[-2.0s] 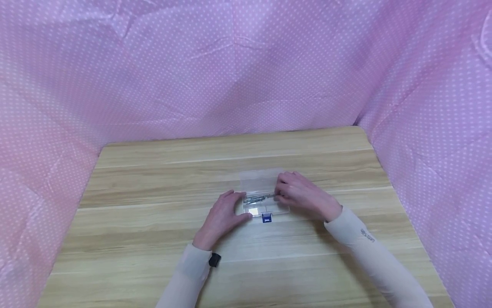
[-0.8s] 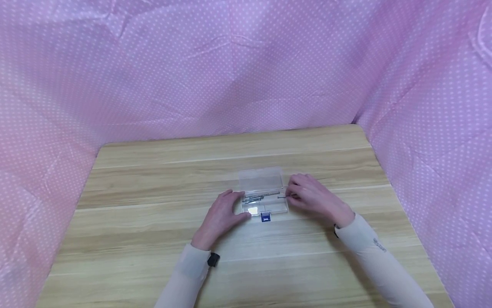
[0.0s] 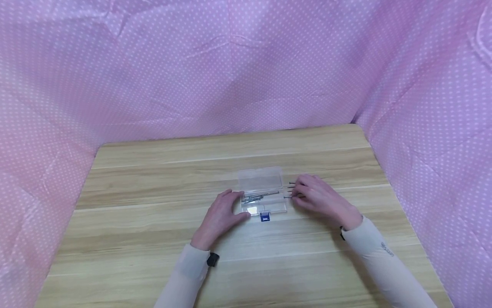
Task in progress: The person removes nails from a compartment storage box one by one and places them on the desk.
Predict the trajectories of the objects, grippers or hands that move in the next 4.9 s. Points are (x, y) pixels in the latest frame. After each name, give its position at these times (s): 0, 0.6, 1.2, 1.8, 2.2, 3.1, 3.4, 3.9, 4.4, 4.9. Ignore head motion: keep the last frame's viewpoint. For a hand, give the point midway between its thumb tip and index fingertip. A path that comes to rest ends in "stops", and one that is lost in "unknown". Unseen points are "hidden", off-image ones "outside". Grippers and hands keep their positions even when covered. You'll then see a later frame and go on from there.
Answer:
metal nail: (291, 198) (295, 198) (298, 199) (301, 200) (300, 201) (299, 202) (299, 202) (299, 202) hidden hidden
right hand: (294, 199) (299, 201) (304, 202) (306, 203) (304, 203) (303, 202) (306, 200) (300, 196) (287, 197) (269, 201)

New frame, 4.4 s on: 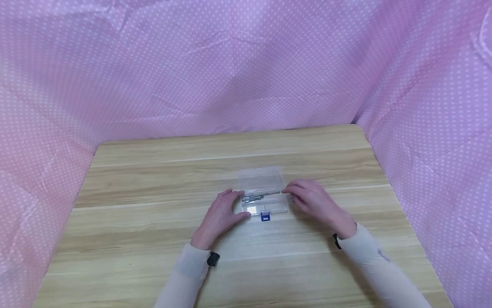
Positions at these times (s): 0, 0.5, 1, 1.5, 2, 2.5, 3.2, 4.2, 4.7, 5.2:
metal nail: hidden hidden hidden hidden hidden hidden hidden (257, 196) (263, 194) (271, 193)
right hand: (286, 196) (268, 199) (259, 199) (255, 198) (254, 200) (254, 200) (256, 200) (259, 198) (265, 197) (272, 196)

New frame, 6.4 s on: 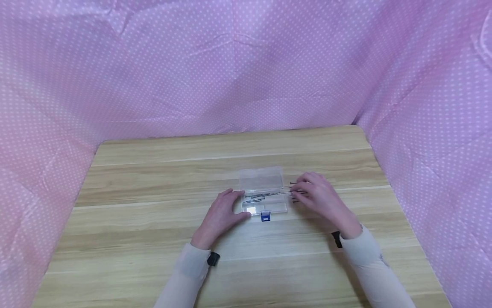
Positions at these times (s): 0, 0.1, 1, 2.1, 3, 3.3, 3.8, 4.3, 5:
metal nail: (290, 191) (291, 191) (304, 195) (307, 199) (303, 202) (301, 204) stops
right hand: (292, 195) (294, 195) (306, 199) (310, 202) (308, 204) stops

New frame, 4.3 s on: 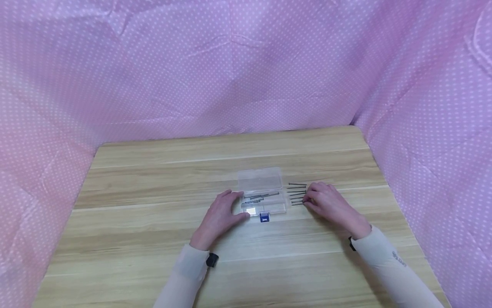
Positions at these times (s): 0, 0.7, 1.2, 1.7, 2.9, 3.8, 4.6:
right hand: (305, 205) (305, 203) (301, 198) (286, 195) (258, 201) (253, 201) (254, 201)

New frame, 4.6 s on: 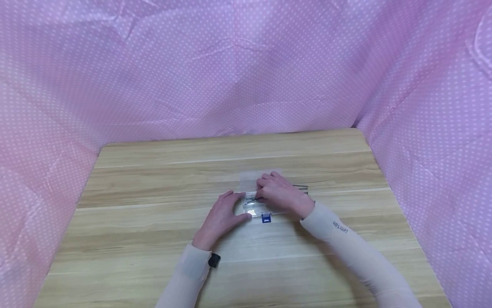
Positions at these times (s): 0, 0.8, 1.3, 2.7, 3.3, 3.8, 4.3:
metal nail: hidden hidden hidden (257, 197) (260, 196) (266, 195) (273, 196)
right hand: (256, 202) (259, 199) (256, 200) (261, 200) (261, 199) (267, 199) (274, 200)

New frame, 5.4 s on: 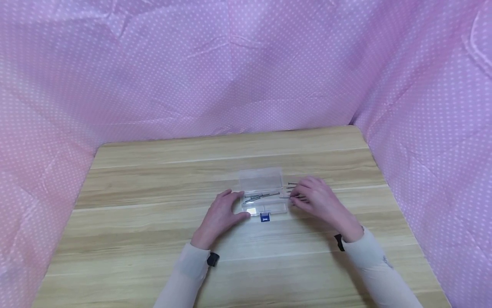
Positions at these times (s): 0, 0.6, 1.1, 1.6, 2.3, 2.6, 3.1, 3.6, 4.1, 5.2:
metal nail: (288, 198) (298, 201) (300, 203) (300, 206) (299, 207) (299, 208) (299, 209) (298, 210) hidden hidden
right hand: (291, 200) (300, 204) (303, 207) (304, 208) (303, 208) (303, 209) (303, 210) (296, 204) (277, 201) (255, 200)

